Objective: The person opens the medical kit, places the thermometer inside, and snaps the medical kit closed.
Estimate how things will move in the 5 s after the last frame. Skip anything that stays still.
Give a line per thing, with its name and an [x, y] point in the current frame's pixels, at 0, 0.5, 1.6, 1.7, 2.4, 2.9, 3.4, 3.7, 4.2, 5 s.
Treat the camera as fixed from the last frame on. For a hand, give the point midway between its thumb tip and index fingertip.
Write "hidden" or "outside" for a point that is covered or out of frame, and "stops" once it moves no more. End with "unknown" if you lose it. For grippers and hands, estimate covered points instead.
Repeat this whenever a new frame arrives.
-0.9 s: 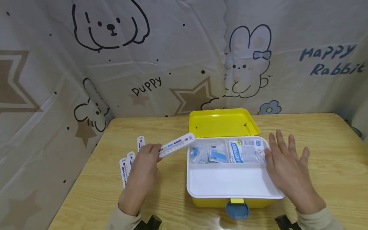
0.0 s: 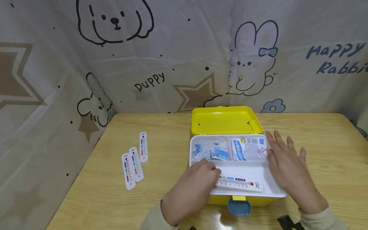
thermometer in white packaging: [143, 146] [143, 146] [143, 146] [143, 146] [143, 146] [142, 144] [148, 147] [149, 145] [152, 143] [172, 130]
left hand: [213, 181] [217, 184] [207, 158] [199, 151] [151, 140] [146, 149] [150, 152] [150, 152] [152, 149] [166, 138]

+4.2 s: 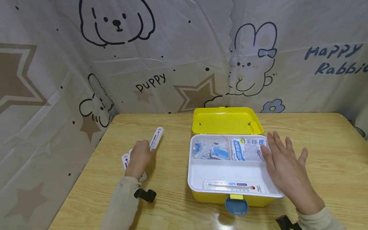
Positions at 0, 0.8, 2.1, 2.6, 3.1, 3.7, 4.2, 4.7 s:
thermometer in white packaging: [155, 142] [174, 129] [229, 163] [236, 178] [237, 183] stops
left hand: [153, 149] [167, 138] [213, 164] [220, 178] [223, 181] [225, 183] [229, 184] [221, 176]

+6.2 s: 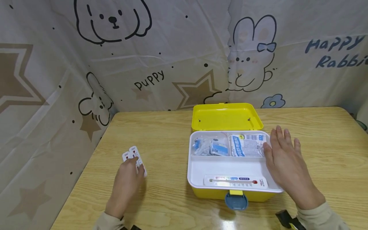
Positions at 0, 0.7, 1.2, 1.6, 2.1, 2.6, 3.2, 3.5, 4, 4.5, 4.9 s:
thermometer in white packaging: [127, 157] [127, 161] [128, 161] [126, 162] [123, 163] [125, 162] [131, 158] [139, 149] [154, 146] [167, 144] [188, 147]
left hand: [140, 161] [136, 167] [135, 170] [130, 167] [121, 172] [120, 172] [127, 165] [133, 157] [147, 153] [159, 148] [175, 151]

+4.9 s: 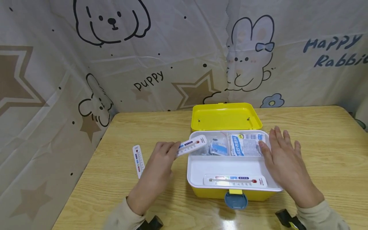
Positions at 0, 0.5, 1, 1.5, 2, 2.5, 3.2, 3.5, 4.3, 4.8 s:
thermometer in white packaging: [187, 147] [217, 163] [226, 164] [233, 168] [235, 169] [237, 169] [233, 169] stops
left hand: [174, 151] [204, 163] [214, 165] [223, 167] [227, 173] [232, 173] [225, 169] [215, 159] [138, 149] [134, 161]

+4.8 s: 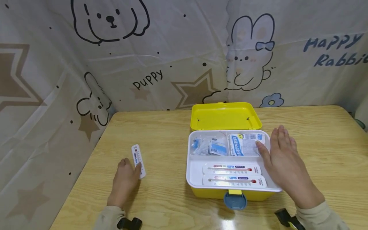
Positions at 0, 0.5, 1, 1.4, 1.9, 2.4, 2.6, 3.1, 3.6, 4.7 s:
thermometer in white packaging: [139, 161] [138, 159] [138, 158] [142, 155] [149, 154] [150, 156] [150, 155] [153, 152] [163, 146] [212, 155]
left hand: [133, 160] [138, 159] [139, 160] [141, 161] [146, 162] [144, 163] [144, 162] [147, 156] [155, 149] [200, 154]

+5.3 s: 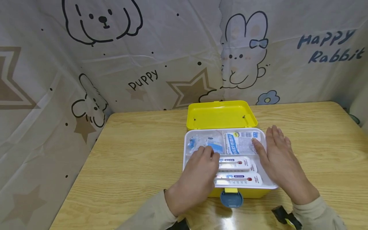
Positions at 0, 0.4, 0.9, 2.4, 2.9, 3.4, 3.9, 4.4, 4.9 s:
left hand: [212, 163] [218, 167] [221, 165] [210, 161] [194, 130] [187, 122] [186, 119] [185, 118] [184, 115]

